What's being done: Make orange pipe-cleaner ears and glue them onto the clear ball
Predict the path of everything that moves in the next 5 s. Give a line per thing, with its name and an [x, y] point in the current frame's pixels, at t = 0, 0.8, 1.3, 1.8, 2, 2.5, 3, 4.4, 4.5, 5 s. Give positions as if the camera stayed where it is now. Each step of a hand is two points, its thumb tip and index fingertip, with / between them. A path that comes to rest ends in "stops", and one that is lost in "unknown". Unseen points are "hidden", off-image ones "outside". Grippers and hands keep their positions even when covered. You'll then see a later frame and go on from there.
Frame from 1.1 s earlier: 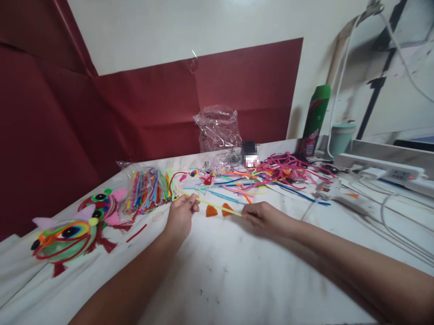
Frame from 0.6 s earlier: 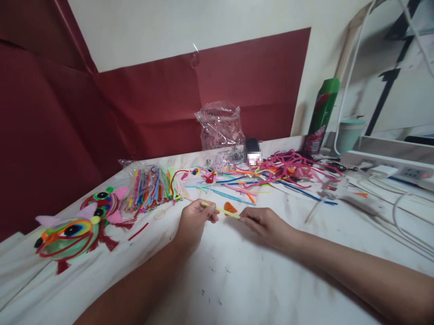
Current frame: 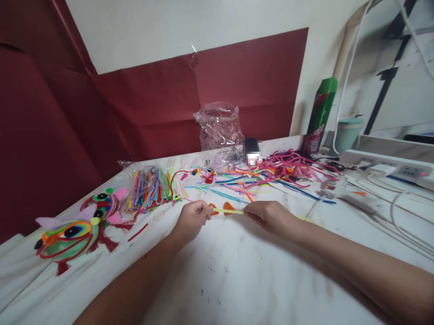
yellow pipe cleaner: [237, 212] [232, 196] [223, 184] [228, 181] [228, 182] [230, 186] [250, 172] hidden hidden hidden
clear plastic ball: [224, 162] [224, 162] [224, 162] [224, 162] [224, 162] [224, 162] [224, 162] [219, 165] [217, 164] [207, 185]
left hand: [212, 208]/[210, 218] [178, 186]/[175, 191] [178, 187]/[175, 191] [182, 189]/[180, 193] [185, 190]/[182, 194] [179, 188]/[178, 193] [204, 205]/[203, 205] [219, 226]/[212, 228] [218, 224]/[212, 227] [208, 206]/[197, 185]
right hand: [248, 213]/[244, 218] [260, 200]/[266, 208] [266, 179]/[273, 189] [272, 171]/[279, 181] [271, 173]/[275, 179] [271, 178]/[282, 187] [281, 169]/[285, 175] [213, 155]/[214, 152] [211, 155]/[215, 148] [216, 175]/[208, 172]

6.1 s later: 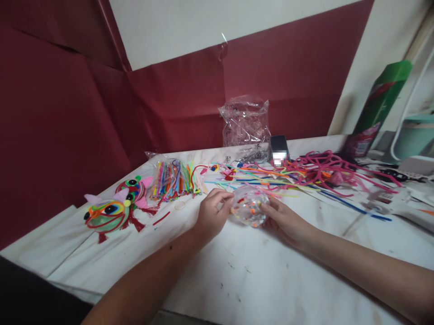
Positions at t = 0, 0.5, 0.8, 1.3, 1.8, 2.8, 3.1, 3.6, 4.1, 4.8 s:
left hand: [234, 200]/[236, 198] [237, 211]/[239, 216] [237, 212]/[236, 220] [233, 212]/[234, 214] [235, 212]/[237, 217] [225, 203]/[224, 203] [219, 197]/[219, 196] [216, 194]/[219, 197] [226, 199]/[227, 194] [240, 209]/[236, 196]
right hand: [257, 202]/[250, 198] [250, 214]/[257, 191] [250, 215]/[258, 194] [250, 216]/[255, 195] [250, 216]/[257, 193] [257, 201]/[258, 195] [258, 200]/[257, 194] [260, 200]/[257, 193] [258, 200]/[256, 193] [255, 208]/[255, 188]

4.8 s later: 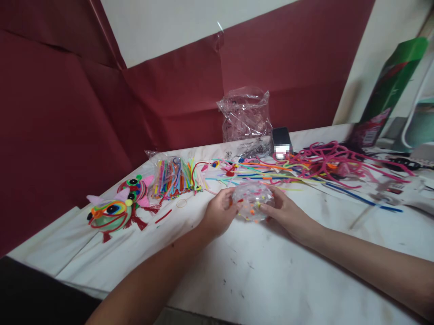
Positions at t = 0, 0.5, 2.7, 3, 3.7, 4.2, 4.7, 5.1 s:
left hand: [241, 205]/[237, 192] [234, 209]/[235, 213] [250, 216]/[238, 191] [252, 218]/[239, 192] [249, 209]/[236, 184] [248, 209]/[236, 187] [246, 207]/[233, 187] [250, 213]/[233, 186]
right hand: [257, 203]/[257, 183] [254, 210]/[261, 185] [251, 216]/[256, 187] [252, 219]/[257, 189] [256, 216]/[258, 183] [257, 215]/[255, 185] [262, 220]/[254, 188] [262, 219]/[253, 188]

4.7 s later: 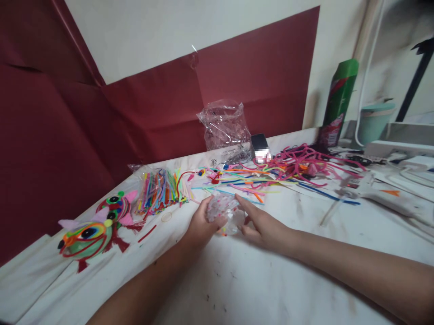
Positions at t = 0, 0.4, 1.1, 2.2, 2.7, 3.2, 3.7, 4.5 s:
left hand: [226, 217]/[215, 197] [230, 222]/[214, 196] [229, 222]/[212, 191] [223, 221]/[218, 190] [221, 216]/[217, 189] [224, 228]/[214, 192] stops
right hand: [242, 228]/[234, 196] [242, 227]/[232, 197] [235, 214]/[238, 186] [235, 220]/[237, 185] [235, 217]/[235, 187] [236, 220]/[238, 184] [236, 227]/[234, 191] [237, 219]/[231, 192]

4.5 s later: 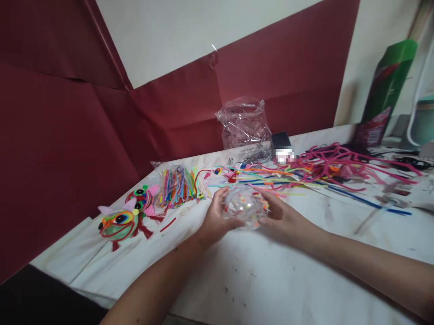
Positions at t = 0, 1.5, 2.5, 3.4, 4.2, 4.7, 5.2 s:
clear plastic ball: [244, 207] [244, 206] [247, 207] [249, 207] [254, 199] stops
left hand: [246, 224]/[229, 187] [244, 212]/[232, 191] [251, 227]/[234, 191] [232, 201]/[231, 197] [226, 203]/[222, 190] [227, 206]/[224, 191] [228, 206]/[226, 192]
right hand: [258, 217]/[251, 190] [258, 206]/[249, 217] [260, 217]/[254, 190] [256, 218]/[255, 188] [262, 199]/[257, 190] stops

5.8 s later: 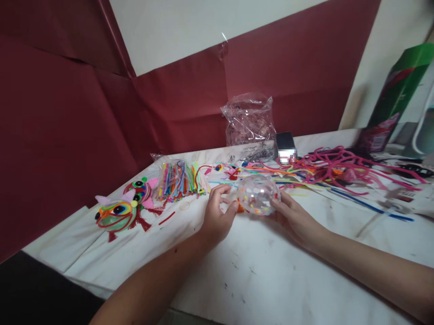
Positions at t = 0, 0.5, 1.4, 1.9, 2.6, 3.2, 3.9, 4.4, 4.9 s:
clear plastic ball: [258, 196] [251, 206] [247, 205] [252, 208] stops
left hand: [235, 204]/[231, 188] [257, 231]/[238, 185] [252, 225]/[234, 184] [256, 234]/[237, 186] [257, 236]/[240, 188] [257, 235]/[241, 188] [256, 233]/[239, 189] stops
right hand: [269, 197]/[261, 187] [270, 198]/[253, 208] [259, 220]/[260, 186] [259, 227]/[260, 189] [259, 227]/[259, 189] [258, 227]/[259, 189] [259, 225]/[258, 189] [259, 225]/[258, 188] [269, 210]/[254, 190]

